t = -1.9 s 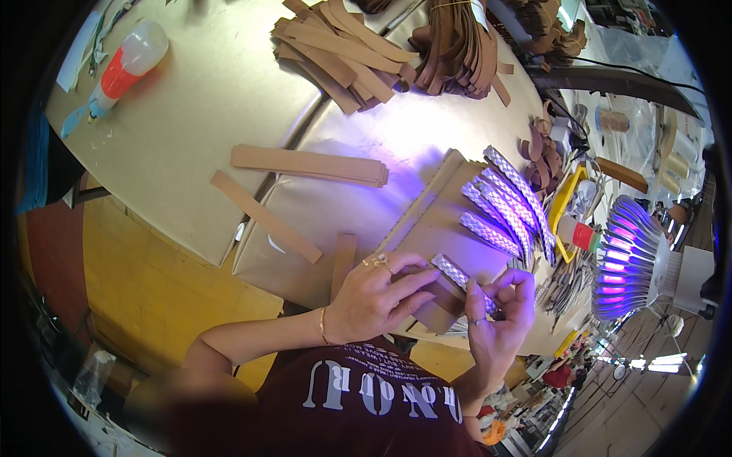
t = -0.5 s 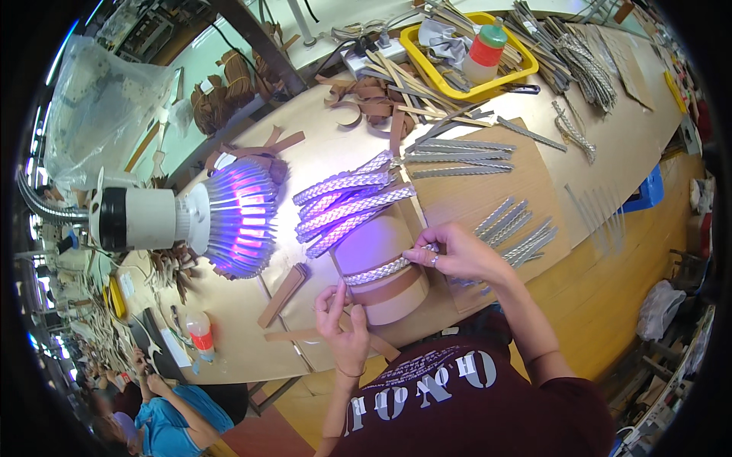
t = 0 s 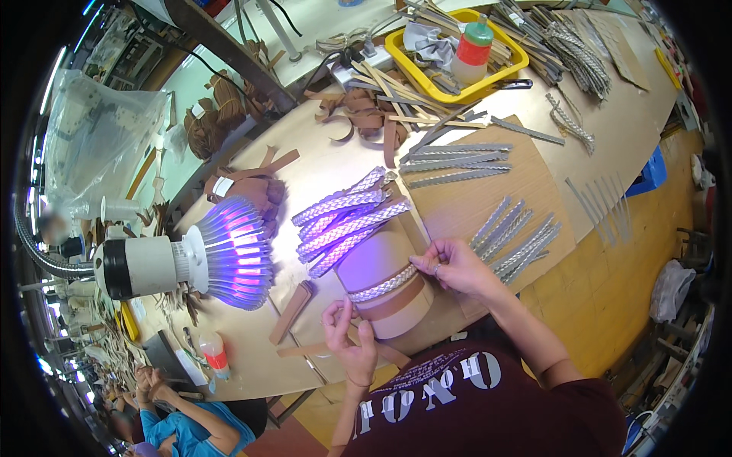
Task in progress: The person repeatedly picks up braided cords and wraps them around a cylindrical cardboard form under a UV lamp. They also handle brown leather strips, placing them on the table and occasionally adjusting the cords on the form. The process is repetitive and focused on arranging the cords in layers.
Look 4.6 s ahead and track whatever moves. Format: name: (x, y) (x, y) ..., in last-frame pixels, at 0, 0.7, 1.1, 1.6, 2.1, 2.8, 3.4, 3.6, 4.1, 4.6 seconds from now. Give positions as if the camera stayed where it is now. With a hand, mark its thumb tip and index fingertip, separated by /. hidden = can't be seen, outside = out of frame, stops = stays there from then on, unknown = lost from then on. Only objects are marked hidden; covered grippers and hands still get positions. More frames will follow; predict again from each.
silver braided cord: (384, 287) (370, 282) (350, 239) (343, 249) stops
silver braided cord: hidden hidden hidden hidden hidden (466, 231) (362, 261) (376, 255) (374, 277) (371, 277)
brown leather strip: (393, 304) (393, 304) (393, 304) (390, 316) (376, 270) (376, 270) (376, 270) (376, 270) (376, 270) hidden
left hand: (364, 319)/(349, 295) (332, 298)/(318, 290) (312, 250)/(299, 242) (375, 316)/(366, 315) (335, 288)/(328, 280) (336, 317)/(331, 309) (327, 281)/(330, 263) (337, 292)/(333, 275) (402, 306)/(371, 285) (404, 308)/(372, 285)
right hand: (410, 260)/(423, 268) (416, 242)/(427, 236) (404, 187)/(420, 177) (407, 308)/(414, 285) (468, 222)/(476, 208) (481, 235)/(480, 225) (370, 263)/(359, 250) (383, 267)/(380, 252) (372, 280)/(373, 269) (382, 267)/(387, 260)

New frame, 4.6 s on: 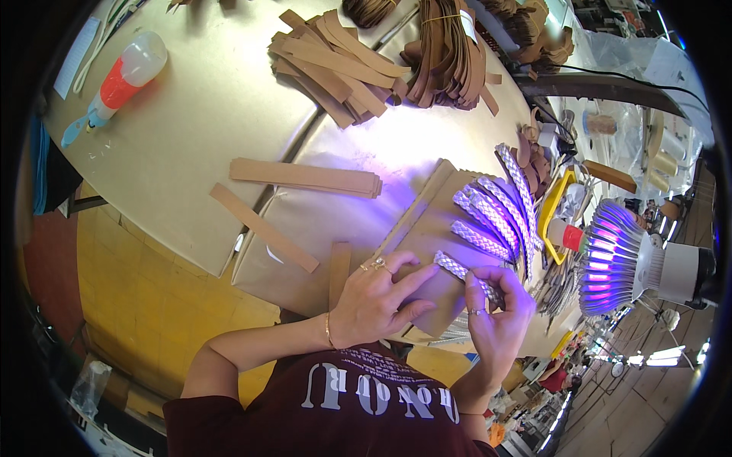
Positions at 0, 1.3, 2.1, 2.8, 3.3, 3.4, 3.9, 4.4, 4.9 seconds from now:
silver braided cord: (467, 276) (474, 279) (442, 260) (456, 269) (507, 252) (501, 252) (485, 244) stops
brown leather strip: (339, 272) (339, 272) (339, 272) (339, 272) (339, 272) (339, 272) (339, 272) (368, 287) (411, 283)
left hand: (429, 308)/(433, 268) (391, 280)/(403, 236) (376, 270)/(390, 229) (384, 259)/(390, 219) (455, 284)/(475, 221) (459, 286)/(477, 222) (343, 239)/(344, 212) (338, 250)/(341, 245) (318, 295)/(320, 275)
right hand: (473, 277)/(479, 277) (481, 278)/(470, 282) (449, 250)/(433, 257) (465, 265)/(451, 264) (492, 252)/(483, 250) (489, 255)/(481, 251) (497, 299)/(490, 297) (487, 327)/(491, 328) outside

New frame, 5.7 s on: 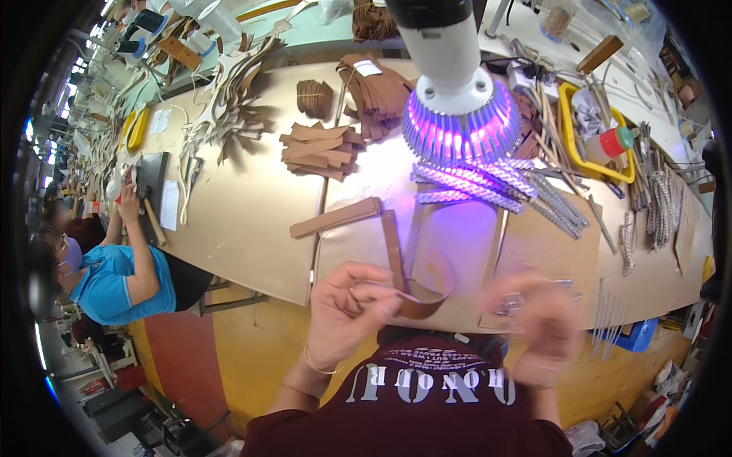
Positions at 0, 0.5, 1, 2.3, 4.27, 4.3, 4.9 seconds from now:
brown leather strip: (393, 249) (393, 249) (393, 249) hidden (388, 251) (384, 249) (397, 277)
brown leather strip: (421, 307) (466, 288) (464, 259) (455, 233) (462, 230) stops
left hand: (387, 302)/(383, 274) (464, 296)/(459, 266) (416, 256)/(398, 233) (410, 230)/(402, 222) unknown
right hand: (516, 383)/(509, 333) (482, 294)/(490, 285) (500, 273)/(506, 268) (497, 236)/(499, 236) (387, 319)/(371, 305) (387, 319)/(373, 306) (427, 334)/(430, 323)

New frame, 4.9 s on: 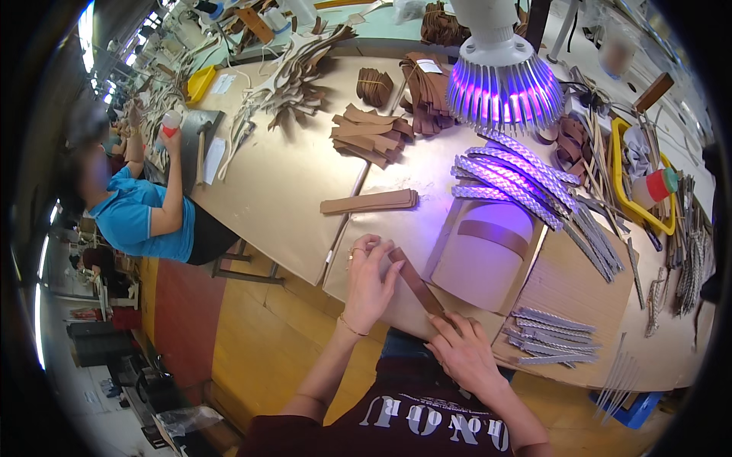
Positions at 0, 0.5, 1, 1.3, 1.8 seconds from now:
brown leather strip: (416, 283) (439, 318) (454, 297) (436, 302) (392, 272)
left hand: (397, 260)/(391, 247) (418, 307)/(427, 293) (435, 301)/(447, 288) (390, 258)/(397, 248) (352, 244)/(350, 230)
right hand: (431, 349)/(437, 339) (428, 322)/(437, 296) (453, 318)/(454, 311) (486, 362)/(502, 351) (553, 318)/(567, 287)

